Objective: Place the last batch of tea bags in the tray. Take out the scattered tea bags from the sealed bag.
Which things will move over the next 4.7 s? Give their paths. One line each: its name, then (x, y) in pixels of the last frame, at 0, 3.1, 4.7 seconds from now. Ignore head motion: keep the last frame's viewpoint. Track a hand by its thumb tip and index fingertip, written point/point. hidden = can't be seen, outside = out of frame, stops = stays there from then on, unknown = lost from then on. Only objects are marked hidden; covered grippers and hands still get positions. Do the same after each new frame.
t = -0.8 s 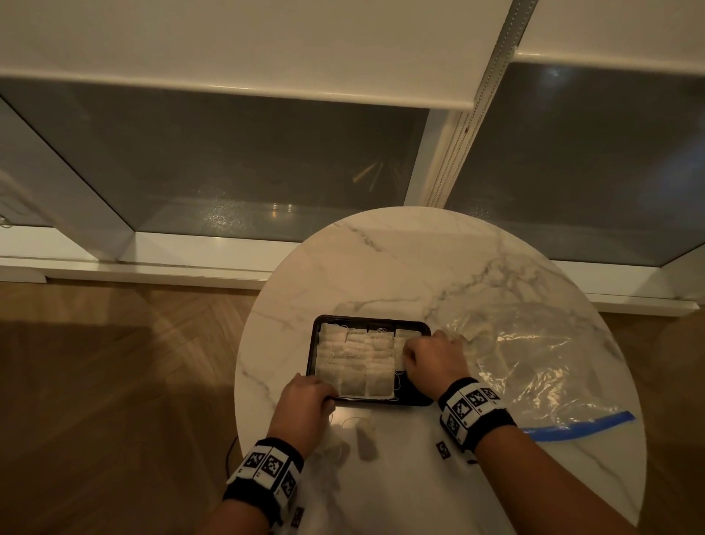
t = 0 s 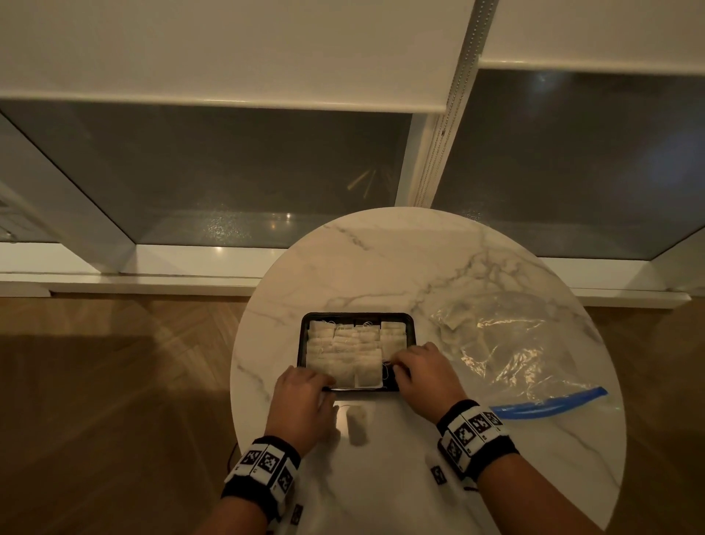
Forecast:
clear zip bag with blue seal: (515, 353) (554, 376) (578, 361)
bunch of white tea bags: (457, 317) (457, 317) (478, 326)
left hand: (334, 397)/(336, 388) (607, 466)/(610, 454) (565, 435)/(576, 407)

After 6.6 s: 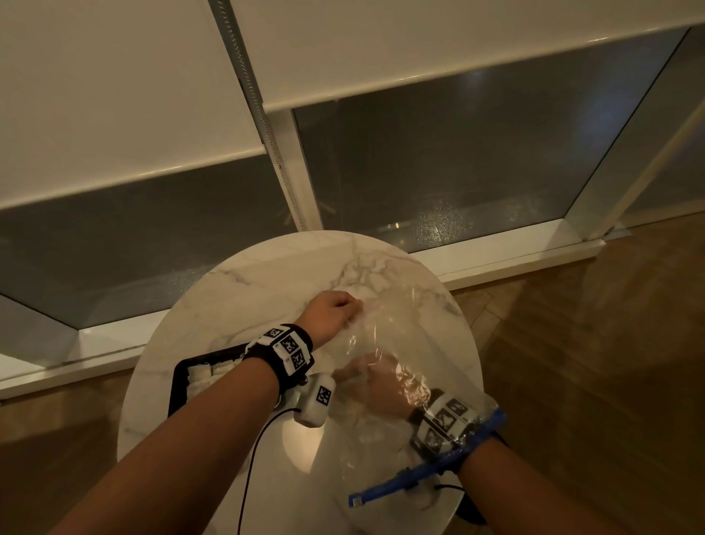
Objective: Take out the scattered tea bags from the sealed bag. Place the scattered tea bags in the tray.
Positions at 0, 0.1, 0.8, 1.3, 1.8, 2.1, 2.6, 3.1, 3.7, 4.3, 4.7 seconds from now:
clear zip bag with blue seal: (402, 392) (398, 385) (359, 352) (352, 354) (345, 352) stops
bunch of white tea bags: hidden hidden (408, 402) (438, 397) (372, 391) (286, 437) (184, 467) (134, 475) (82, 476) (61, 476) (66, 476)
white tea bag: hidden hidden hidden hidden hidden hidden hidden (276, 425) (265, 406) (270, 372) (275, 374)
left hand: (361, 301)/(360, 315) (347, 293)/(350, 309) (308, 284)/(311, 293) (374, 365)/(361, 339) (329, 374)/(338, 375) (298, 393)/(317, 389) (230, 431)/(244, 419) (190, 438)/(202, 430) (142, 442)/(151, 426) (120, 446)/(127, 431) (124, 446)/(133, 431)

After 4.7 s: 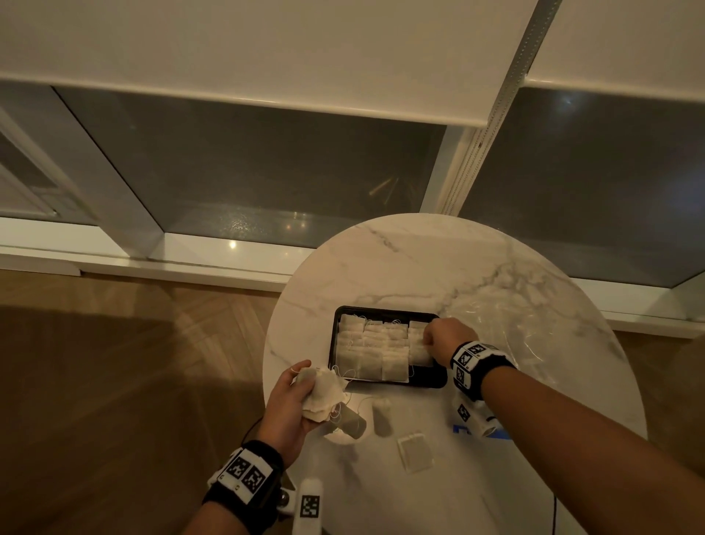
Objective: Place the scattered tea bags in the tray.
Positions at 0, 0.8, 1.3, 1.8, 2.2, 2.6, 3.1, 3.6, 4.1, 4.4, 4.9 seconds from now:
bunch of white tea bags: (322, 393) (318, 395) (321, 401) (310, 403) (310, 401) (305, 401) (310, 395) (348, 377) (344, 379) (328, 378) (297, 379)
white tea bag: (415, 452) (415, 452) (412, 452) (415, 415) (426, 349) (420, 357) (419, 353) hidden hidden hidden (418, 358)
white tea bag: hidden hidden hidden hidden hidden hidden hidden (368, 390) (380, 398) (405, 380) (449, 352)
left hand: (313, 374)/(315, 362) (309, 377)/(311, 364) (313, 383)/(314, 370) (302, 384)/(303, 371) (301, 381)/(304, 368) (294, 380)/(295, 369) (301, 376)/(302, 363) (357, 376)/(347, 348) (349, 372)/(341, 349) (327, 369)/(321, 350) (297, 370)/(293, 353)
right hand: (433, 344)/(425, 342) (427, 346)/(424, 342) (409, 457)/(408, 433) (420, 411)/(418, 404) (432, 345)/(430, 338) (427, 350)/(420, 348) (432, 339)/(423, 336) (371, 370)/(372, 369) (387, 392)/(387, 381) (414, 374)/(413, 371) (452, 358)/(447, 345)

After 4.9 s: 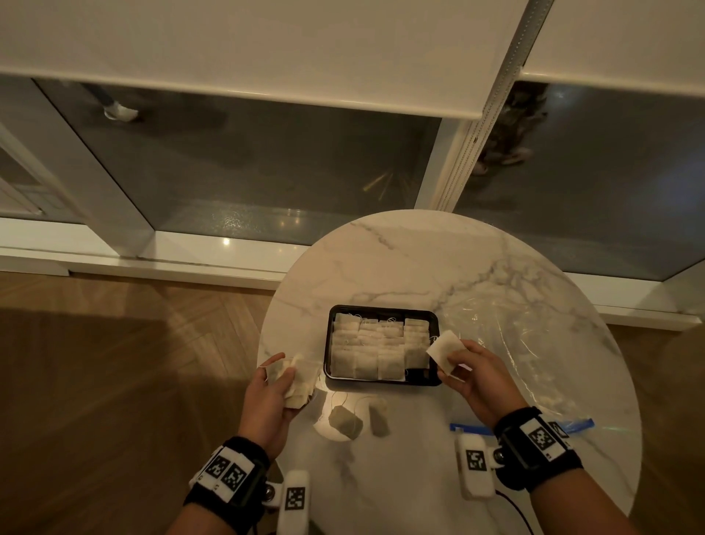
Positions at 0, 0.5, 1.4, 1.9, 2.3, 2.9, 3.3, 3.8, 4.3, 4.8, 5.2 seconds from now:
bunch of white tea bags: (293, 381) (305, 382) (282, 399) (307, 395) (317, 392) (311, 392) (309, 389) (307, 387) (285, 389) stops
white tea bag: (446, 351) (445, 347) (415, 356) hidden hidden hidden hidden hidden hidden hidden hidden
white tea bag: hidden hidden hidden hidden (332, 380) (342, 384) (352, 374) (368, 361) (415, 342) (429, 345) (425, 355)
left hand: (293, 371)/(288, 354) (303, 375)/(296, 353) (287, 389)/(279, 368) (308, 387)/(299, 360) (319, 380)/(309, 353) (326, 389)/(306, 355) (320, 390)/(305, 354) (316, 388)/(302, 357) (295, 389)/(281, 361) (300, 388)/(285, 360) (301, 386)/(286, 358)
right hand: (450, 356)/(444, 344) (446, 352)/(444, 335) (425, 349)/(414, 347) (383, 335)/(384, 337) (341, 381)/(343, 371) (342, 382)/(344, 374) (359, 371)/(359, 366) (376, 360)/(374, 351) (423, 344)/(418, 321) (436, 346)/(426, 329) (428, 349)/(426, 337)

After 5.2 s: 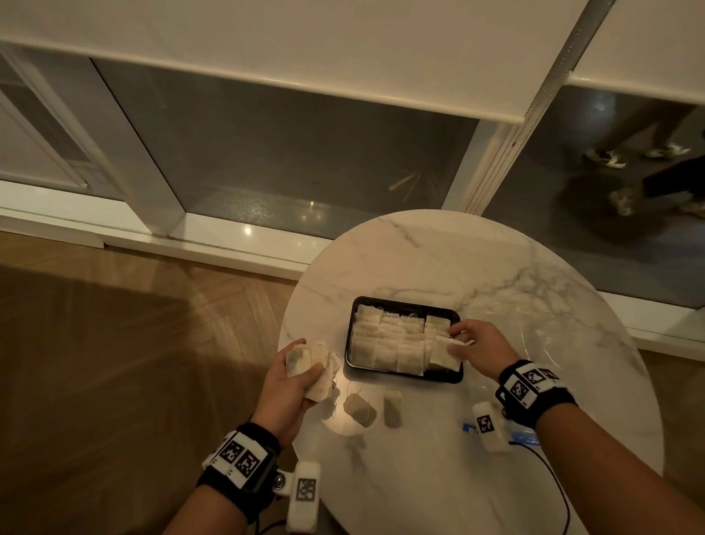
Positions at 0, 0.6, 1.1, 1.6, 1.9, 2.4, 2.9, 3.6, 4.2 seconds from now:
bunch of white tea bags: (313, 368) (308, 372) (307, 374) (312, 373) (326, 364) (341, 362) (338, 365) (290, 355) (298, 355)
white tea bag: hidden hidden hidden hidden hidden (372, 343) (375, 346) (403, 332) (372, 348)
left hand: (323, 368)/(310, 341) (318, 372)/(305, 344) (317, 374)/(304, 346) (323, 371)/(310, 343) (329, 359)/(326, 339) (340, 351)/(348, 337) (347, 358)/(344, 341) (299, 347)/(296, 336) (307, 348)/(304, 336)
right hand: (449, 347)/(448, 336) (443, 355)/(437, 355) (450, 349)/(437, 352) (414, 356)/(407, 358) (385, 337)/(382, 342) (384, 342)/(384, 344) (377, 351)/(380, 336) (411, 329)/(413, 326) (378, 345)/(380, 340)

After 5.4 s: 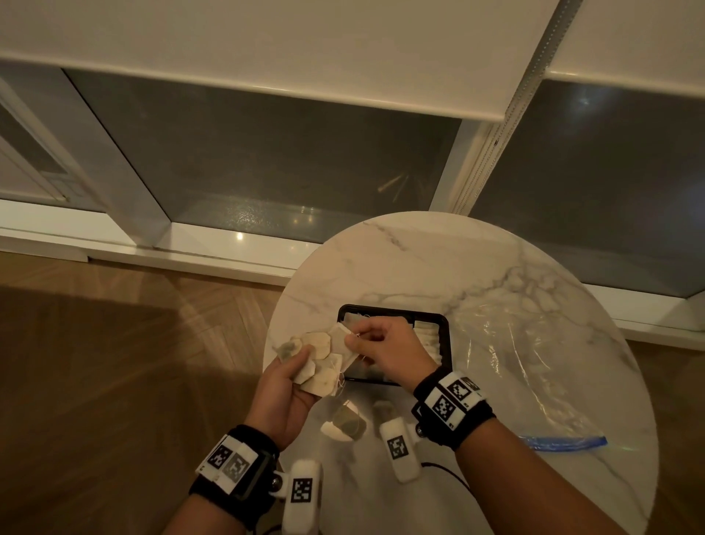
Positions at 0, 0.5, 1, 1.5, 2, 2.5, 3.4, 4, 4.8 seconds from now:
bunch of white tea bags: (311, 363) (305, 367) (294, 373) (293, 370) (315, 364) (320, 363) (328, 369) (311, 366) (302, 364)
white tea bag: (343, 342) (368, 335) (380, 365) (376, 368) hidden hidden hidden (382, 369) (382, 369)
white tea bag: hidden hidden hidden hidden hidden (340, 370) (363, 357) (420, 335) (404, 369)
left hand: (308, 349)/(318, 339) (294, 354)/(311, 345) (285, 361)/(300, 351) (281, 360)/(298, 352) (304, 353)/(320, 342) (312, 350)/(327, 339) (335, 367)/(335, 348) (317, 365)/(318, 347) (310, 363)/(309, 345)
right hand: (345, 337)/(346, 332) (378, 326)/(378, 325) (388, 361)/(388, 360) (388, 365)/(382, 360) (351, 346)/(350, 361) (338, 367)/(344, 371) (369, 351)/(372, 354) (418, 332)/(419, 328) (405, 365)/(404, 361)

